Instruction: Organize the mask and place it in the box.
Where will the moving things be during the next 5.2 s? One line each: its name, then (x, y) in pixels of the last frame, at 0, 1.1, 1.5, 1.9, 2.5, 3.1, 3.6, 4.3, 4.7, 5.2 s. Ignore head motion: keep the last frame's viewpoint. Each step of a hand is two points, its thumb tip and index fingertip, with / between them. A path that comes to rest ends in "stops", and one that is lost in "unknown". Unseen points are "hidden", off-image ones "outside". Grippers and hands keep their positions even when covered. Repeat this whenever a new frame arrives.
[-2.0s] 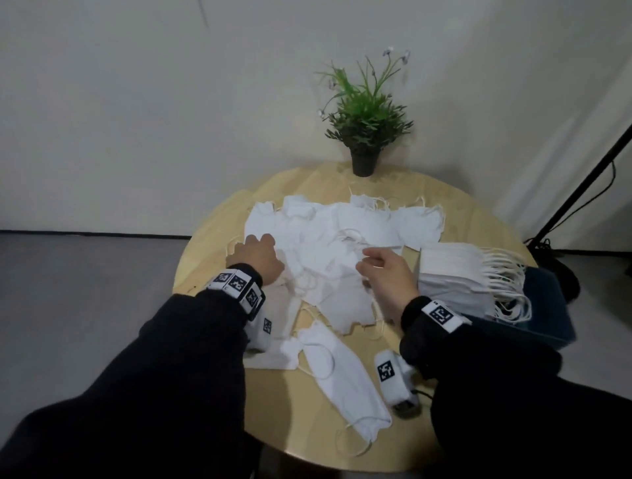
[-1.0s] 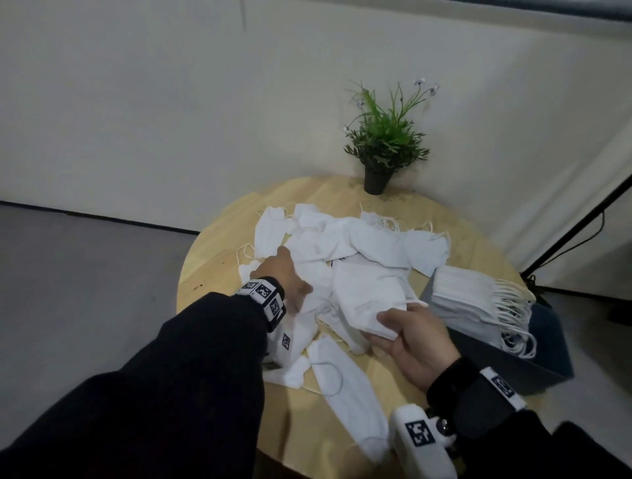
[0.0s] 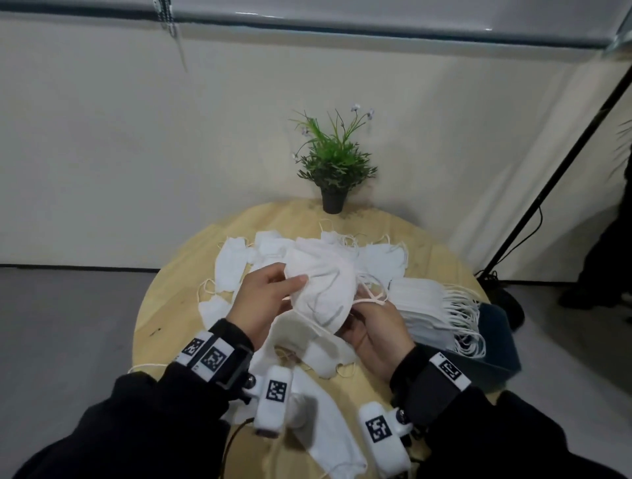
white folded mask: (324, 284) (350, 303) (444, 310) (433, 327) hidden hidden hidden hidden hidden hidden
white folded mask: (316, 277) (345, 294) (439, 304) (430, 322) hidden hidden hidden hidden hidden hidden
white folded mask: hidden hidden hidden hidden hidden (295, 267) (307, 296) (382, 269) (392, 270) (385, 291)
white folded mask: (339, 262) (339, 262) (339, 262) (339, 262) (339, 262) (339, 262) (339, 262) (338, 258) (316, 231) (288, 305)
left hand: (310, 278)/(297, 287) (331, 299)/(342, 241) (411, 289)/(421, 278) (396, 318)/(407, 309) (336, 277)/(339, 273) (275, 279)/(279, 277) (288, 290)/(311, 298) (332, 263)/(302, 238) (298, 229)/(300, 226) (267, 274)/(282, 271)
right hand: (338, 300)/(331, 280) (374, 308)/(382, 306) (476, 313)/(474, 307) (479, 334)/(478, 329) (428, 319)/(424, 320) (320, 298)/(315, 301) (321, 285)/(333, 286) (383, 266)/(384, 275) (396, 264)/(400, 282) (393, 288)/(398, 288)

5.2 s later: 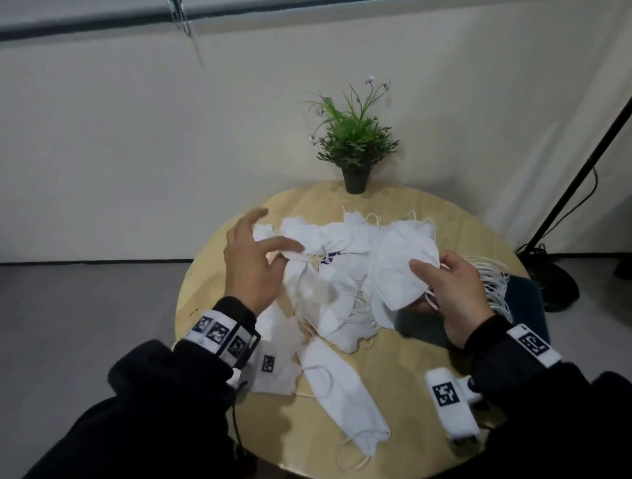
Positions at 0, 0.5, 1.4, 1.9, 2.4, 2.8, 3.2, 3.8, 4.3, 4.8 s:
white folded mask: (403, 265) (380, 247) (341, 258) (340, 282) (386, 277) (456, 290) (456, 302) hidden hidden hidden
white folded mask: (304, 281) (362, 274) (336, 262) (337, 275) (387, 271) (458, 285) (459, 299) hidden hidden hidden
white folded mask: hidden hidden hidden hidden hidden hidden hidden (378, 279) (336, 275) (323, 277)
white folded mask: hidden hidden hidden hidden hidden hidden hidden hidden (320, 301) (305, 297)
left hand: (285, 253)/(298, 250) (334, 290)/(362, 272) (329, 284)/(315, 224) (331, 281)/(327, 230) (357, 257)/(362, 244) (427, 268)/(431, 261) (424, 285)/(436, 273) (368, 265)/(370, 263) (311, 278)/(307, 274) (288, 267)/(292, 273)
right hand: (411, 262)/(417, 261) (384, 262)/(378, 267) (356, 282)/(361, 268) (384, 286)/(379, 294) (415, 279)/(418, 279) (513, 290)/(518, 282) (514, 319)/(506, 309) (452, 285)/(446, 275) (356, 274)/(356, 268) (341, 277)/(354, 276)

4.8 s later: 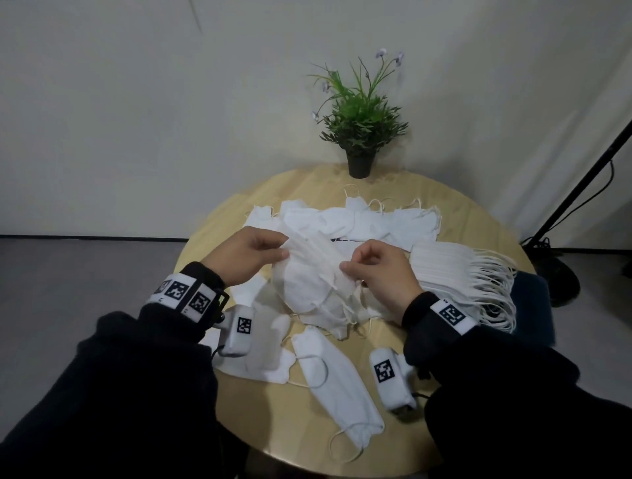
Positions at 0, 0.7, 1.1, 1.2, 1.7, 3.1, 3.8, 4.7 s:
white folded mask: (322, 265) (355, 228) (336, 267) (334, 264) (330, 257) (448, 272) (445, 279) (449, 295)
white folded mask: (302, 284) (305, 298) (299, 234) (305, 257) (322, 261) (445, 265) (447, 272) (450, 291)
left hand: (286, 252)/(289, 258) (301, 266)/(302, 267) (287, 220)/(297, 216) (304, 229)/(317, 229) (324, 238)/(322, 221) (420, 256)/(439, 227) (414, 245)/(419, 242) (428, 289)/(434, 286)
right hand: (341, 265)/(354, 265) (380, 239)/(377, 229) (362, 253)/(361, 247) (358, 254)/(362, 250) (344, 285)/(351, 268) (516, 276)/(513, 254) (498, 294)/(508, 310) (483, 290)/(471, 303)

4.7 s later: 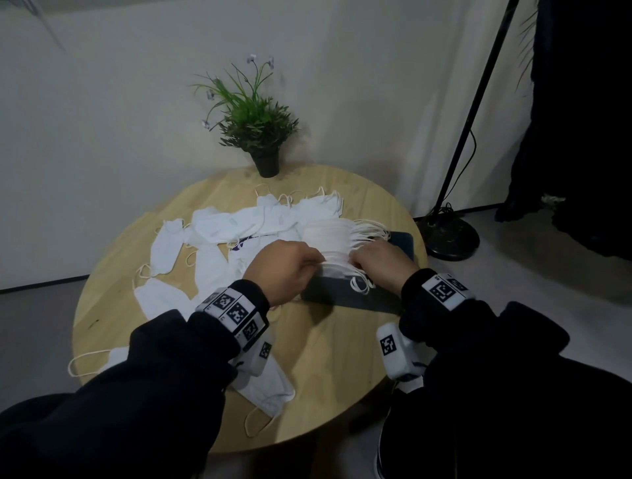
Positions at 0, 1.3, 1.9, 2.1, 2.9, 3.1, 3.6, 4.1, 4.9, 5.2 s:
white folded mask: hidden hidden (233, 297) (212, 276) (255, 252) (251, 249) (252, 254) (241, 267) (223, 276) (229, 283)
white folded mask: (247, 221) (247, 221) (247, 221) (247, 221) (252, 222) (238, 213) (217, 283) (242, 288) (233, 273) (237, 279)
left hand: (314, 263)/(322, 260) (287, 250)/(296, 242) (218, 313)/(212, 304) (201, 281)/(186, 277) (236, 238)/(221, 211) (228, 220)/(216, 213) (194, 292)/(195, 264) (227, 277)/(225, 260) (203, 260)/(202, 247) (206, 264)/(216, 253)
right hand: (360, 254)/(353, 268) (350, 238)/(354, 239) (242, 306)/(246, 283) (255, 305)/(263, 303) (261, 262)/(276, 248) (250, 253)/(269, 242) (258, 241)/(257, 233) (241, 254)/(250, 269) (265, 241)/(272, 248) (267, 267)/(273, 271)

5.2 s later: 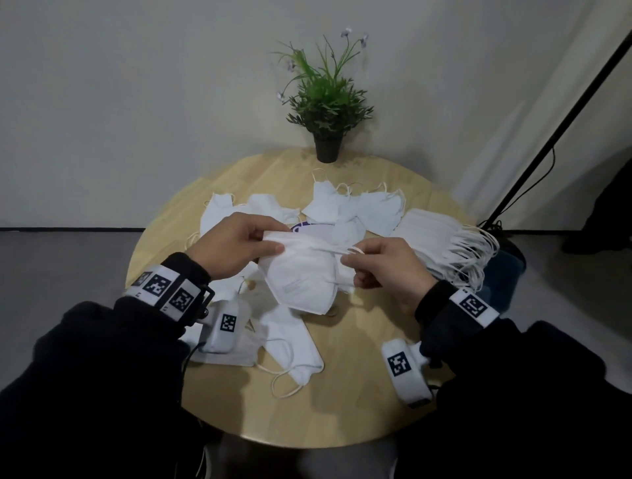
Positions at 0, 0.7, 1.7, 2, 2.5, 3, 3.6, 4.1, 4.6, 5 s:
white folded mask: (302, 272) (430, 243) (441, 266) (438, 262) hidden hidden hidden hidden hidden hidden
white folded mask: (299, 267) (419, 236) (431, 260) (428, 256) hidden hidden hidden hidden hidden hidden
white folded mask: (355, 208) (355, 208) (355, 208) (355, 208) (355, 208) (341, 209) (313, 170) (376, 218) (448, 221) (428, 216)
white folded mask: (382, 210) (382, 210) (382, 210) (382, 210) (382, 210) (382, 210) (382, 210) (384, 210) (385, 209) (367, 170)
left hand: (279, 246)/(290, 237) (405, 208)/(415, 204) (413, 249)/(415, 246) (406, 250)/(411, 247) (385, 253)/(388, 226) (334, 208)/(329, 200) (301, 177)/(301, 178) (383, 120)/(391, 112) (383, 215)/(377, 181) (368, 168)/(359, 165)
right hand: (344, 262)/(355, 269) (483, 258)/(487, 265) (478, 275)/(482, 260) (472, 269)/(472, 260) (428, 248)/(421, 239) (383, 238)/(373, 228) (327, 233)/(345, 208) (400, 207)/(395, 210) (476, 213)/(477, 200) (459, 207)/(456, 196)

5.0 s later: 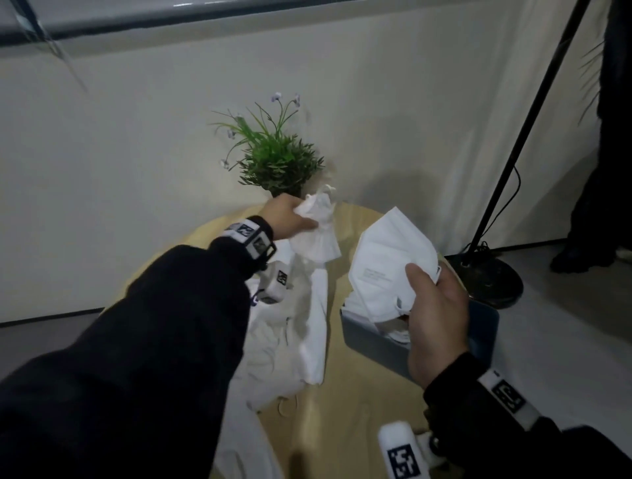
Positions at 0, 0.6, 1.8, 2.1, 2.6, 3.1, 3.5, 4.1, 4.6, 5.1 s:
white folded mask: (393, 265) (302, 324) (213, 368) (213, 380) (225, 389) (251, 396) (257, 341) (276, 318) (317, 359) (346, 366)
white folded mask: (316, 229) (185, 357) (223, 352) (225, 366) (237, 375) (260, 381) (264, 340) (283, 317) (325, 344) (352, 352)
left hand: (319, 226)/(309, 223) (172, 363)/(161, 328) (221, 345)/(211, 285) (210, 344)/(220, 308) (218, 360)/(228, 325) (236, 358)/(249, 340) (231, 339)/(240, 335) (243, 316)/(248, 307) (284, 343)/(295, 333) (314, 350)/(332, 337)
right hand: (410, 266)/(402, 257) (327, 308)/(329, 320) (271, 327)/(265, 349) (291, 306)/(296, 331) (293, 321)/(301, 337) (305, 347)/(303, 369) (360, 335)/(353, 332) (357, 345)/(344, 344) (349, 367)/(373, 365) (405, 338)/(400, 334)

